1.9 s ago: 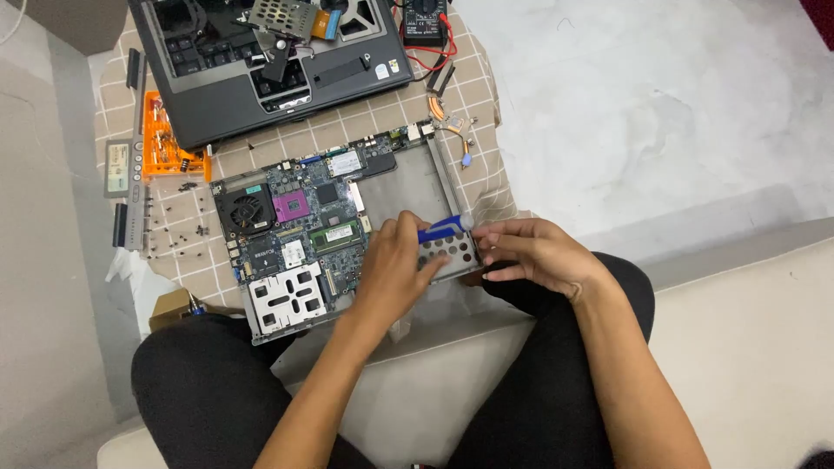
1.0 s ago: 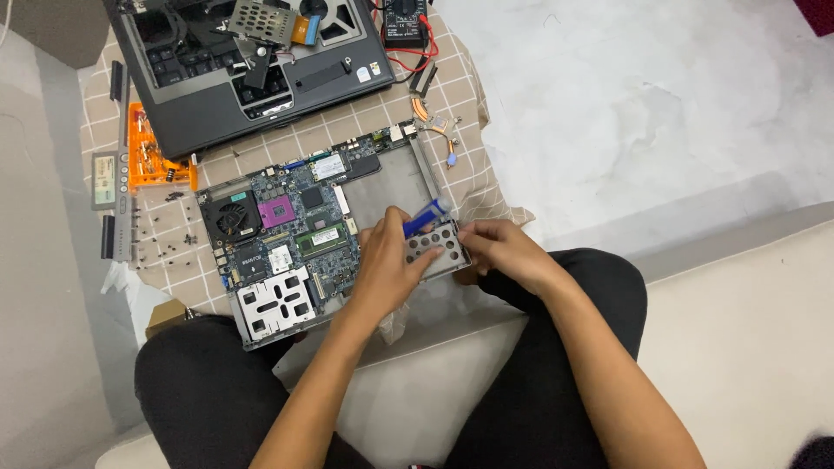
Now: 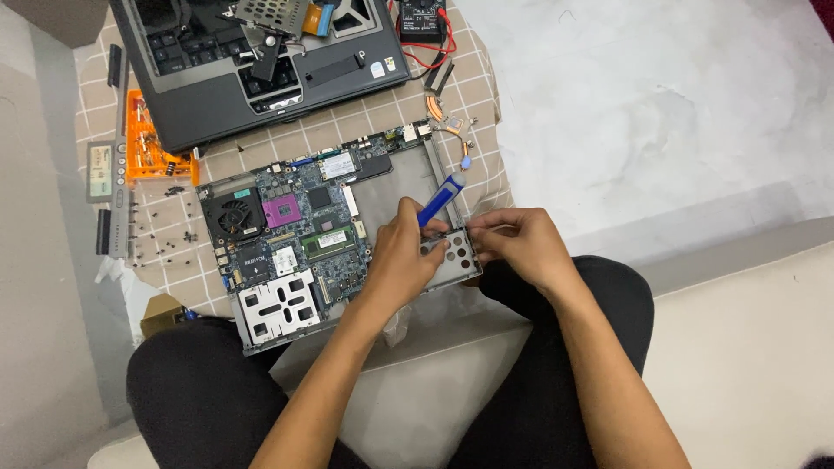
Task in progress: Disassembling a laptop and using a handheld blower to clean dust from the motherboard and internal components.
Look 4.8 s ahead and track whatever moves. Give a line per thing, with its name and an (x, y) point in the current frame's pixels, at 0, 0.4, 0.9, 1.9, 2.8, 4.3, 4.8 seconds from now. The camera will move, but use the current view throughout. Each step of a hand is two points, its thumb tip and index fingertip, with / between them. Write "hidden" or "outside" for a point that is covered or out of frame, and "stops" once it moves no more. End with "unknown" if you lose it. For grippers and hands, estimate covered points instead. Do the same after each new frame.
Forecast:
blue and gray screwdriver: (437, 202) (442, 208) (441, 206) (443, 206) (381, 198) (249, 149) (345, 196)
small dark metal bracket: hidden hidden hidden (460, 230) (449, 214) (460, 109) (459, 109)
left hand: (445, 247)/(432, 224) (443, 247)/(434, 223) (443, 248)/(436, 225) (441, 248)/(434, 226) (434, 243)/(403, 227) (287, 165)/(289, 177) (348, 218)/(350, 214)
right hand: (473, 237)/(471, 228) (468, 237)/(466, 231) (460, 248)/(467, 233) (467, 236)/(467, 221) (449, 216)/(450, 199) (476, 97)/(476, 91) (477, 242)/(472, 229)

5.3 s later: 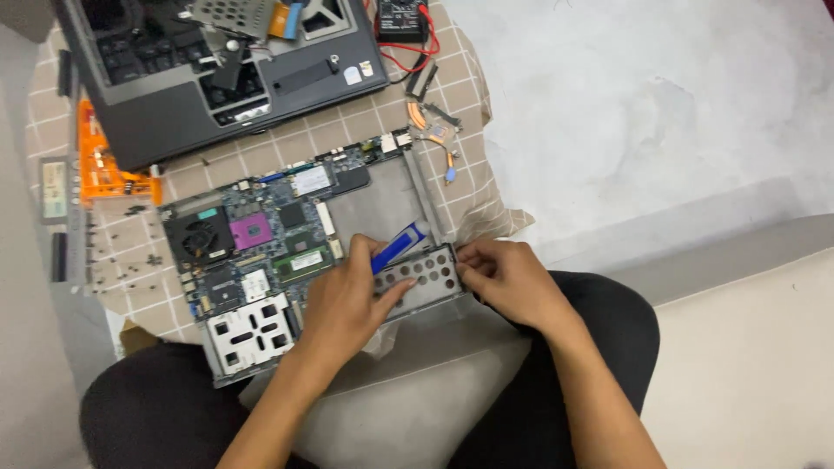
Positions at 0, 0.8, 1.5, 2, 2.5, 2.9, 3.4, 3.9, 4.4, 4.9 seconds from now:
left hand: (410, 286)/(382, 259) (410, 282)/(382, 263) (410, 283)/(381, 264) (414, 286)/(374, 265) (415, 284)/(375, 263) (416, 282)/(375, 263) (416, 281)/(376, 260) (407, 282)/(378, 255) (409, 299)/(376, 262) (405, 303)/(377, 266)
right hand: (461, 269)/(458, 263) (469, 273)/(460, 264) (466, 276)/(462, 270) (464, 268)/(461, 270) (460, 261)/(448, 266) (460, 265)/(451, 266) (454, 252)/(464, 272) (455, 260)/(447, 261) (444, 279)/(439, 263) (442, 283)/(448, 264)

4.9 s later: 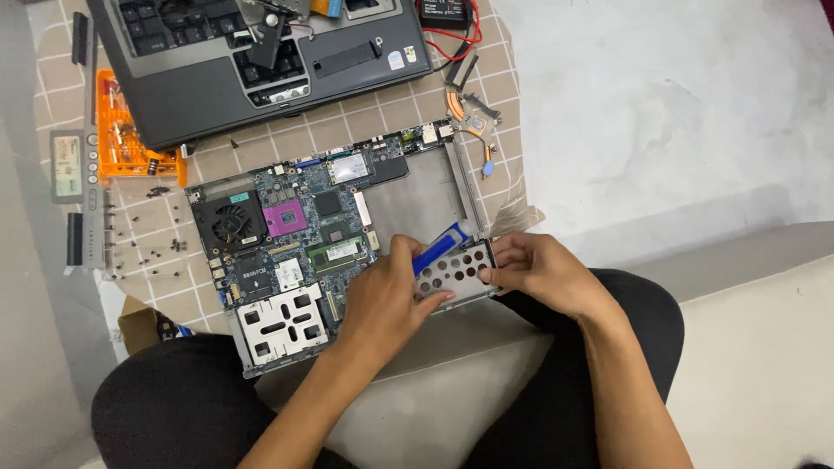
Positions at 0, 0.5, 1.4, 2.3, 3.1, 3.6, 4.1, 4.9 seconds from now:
blue and gray screwdriver: (437, 249) (324, 204) (262, 166) (204, 198) (269, 300) (320, 445) (353, 459) (369, 455)
left hand: (447, 297)/(419, 258) (336, 212)/(339, 219) (285, 186)/(299, 189) (224, 217)/(241, 211) (297, 327)/(284, 281) (328, 431)/(329, 425) (350, 427)/(353, 423) (369, 412)/(374, 401)
right hand: (481, 277)/(484, 259) (493, 243)/(495, 228) (420, 271)/(415, 237) (385, 321)/(384, 271) (375, 320)/(363, 291) (386, 349)/(373, 317) (380, 348)/(370, 323) (371, 343)/(365, 299)

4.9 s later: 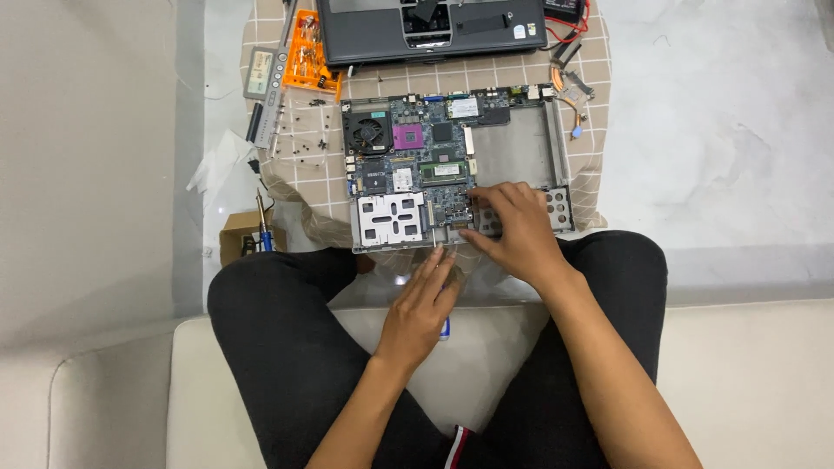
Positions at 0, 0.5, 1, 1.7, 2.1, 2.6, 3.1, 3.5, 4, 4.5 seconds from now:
blue and gray screwdriver: (444, 326) (445, 324) (447, 325) (395, 313) (400, 299) (404, 298) (405, 297) (406, 298) (334, 205) (352, 19)
left hand: (450, 291)/(457, 281) (451, 290)/(454, 284) (452, 290)/(453, 288) (385, 285)/(394, 261) (379, 288)/(385, 242) (382, 291)/(385, 241) (391, 296)/(385, 241) (395, 303)/(385, 244) (353, 171)/(341, 159) (366, 19)/(371, 2)
right hand: (464, 233)/(468, 194) (456, 225)/(459, 190) (437, 233)/(446, 185) (437, 228)/(441, 181) (435, 226)/(440, 180) (434, 225)/(440, 182) (436, 224)/(441, 183) (436, 229)/(435, 191) (472, 179)/(470, 152) (477, 13)/outside

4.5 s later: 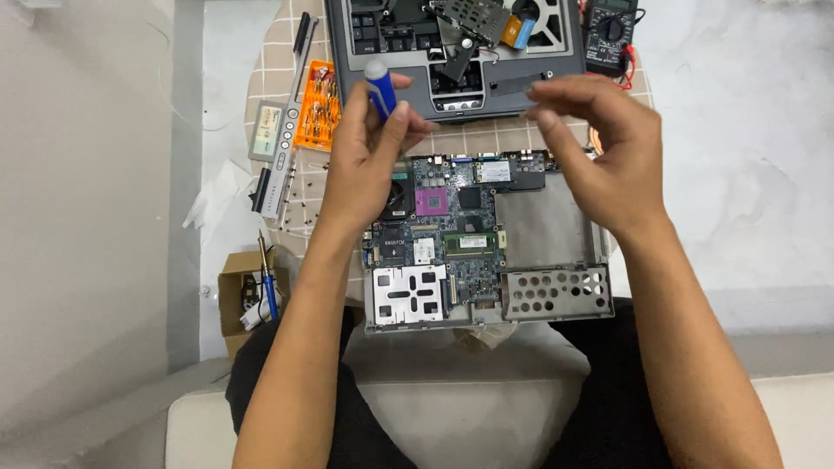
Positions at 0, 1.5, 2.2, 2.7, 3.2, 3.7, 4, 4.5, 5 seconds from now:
blue and gray screwdriver: (382, 95) (542, 137) (522, 138) stops
white handheld cleaner with dark brush end: hidden hidden hidden hidden hidden (201, 289) (198, 296) (244, 292) (254, 291)
left hand: (404, 109)/(409, 86) (295, 122)/(276, 92) (226, 307)/(223, 313) (240, 316)/(245, 316) (245, 321)/(246, 316) (226, 297)/(211, 293) (222, 303)/(212, 299) (249, 305)/(238, 308) (255, 301)/(247, 307)
right hand: (540, 111)/(537, 92) (566, 130)/(570, 116) (574, 139)/(574, 131) (632, 142)/(635, 142) (631, 142)/(635, 144) (605, 133)/(610, 130) (596, 133)/(596, 132) (625, 155)/(627, 155) (613, 168)/(618, 159)

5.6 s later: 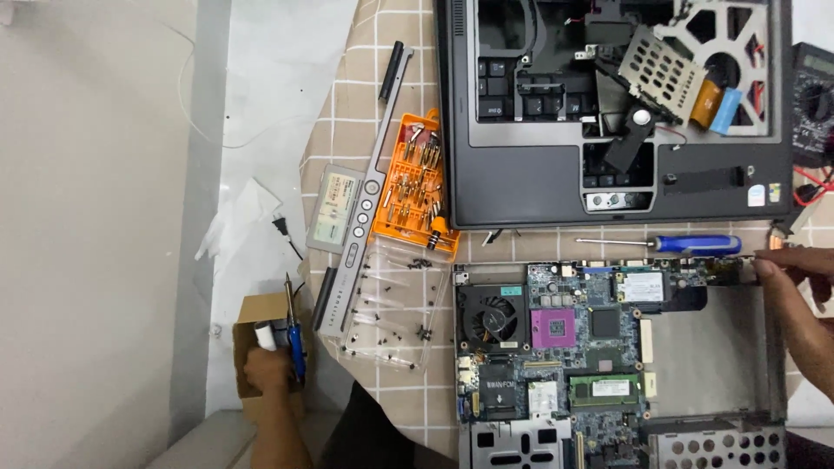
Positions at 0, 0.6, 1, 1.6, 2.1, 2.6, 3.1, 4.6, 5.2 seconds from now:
white handheld cleaner with dark brush end: (266, 337) (138, 428) (713, 369) (558, 210) (612, 228) (643, 255) (621, 265) (694, 453) (667, 454)
light blue pen-shaped cleaning tool: hidden (197, 344) (710, 340) (716, 202) (696, 201) (664, 175) (656, 181) stops
slim translucent gray cleaning tool: hidden hidden hidden (626, 173) (607, 172) (602, 174) stops
left hand: (286, 347)/(273, 357) (209, 359)/(169, 385) (759, 424)/(734, 366) (622, 223)/(614, 203) (604, 218)/(640, 195) (611, 230)/(657, 204) (635, 280)/(655, 244) (620, 392)/(631, 309) (663, 370)/(653, 360)
right hand: (766, 268)/(764, 254) (772, 303)/(783, 295) (710, 375)/(705, 345) (757, 240)/(774, 211) (738, 232)/(767, 208) (699, 238)/(709, 214) (753, 302)/(797, 244) outside outside/(700, 451)

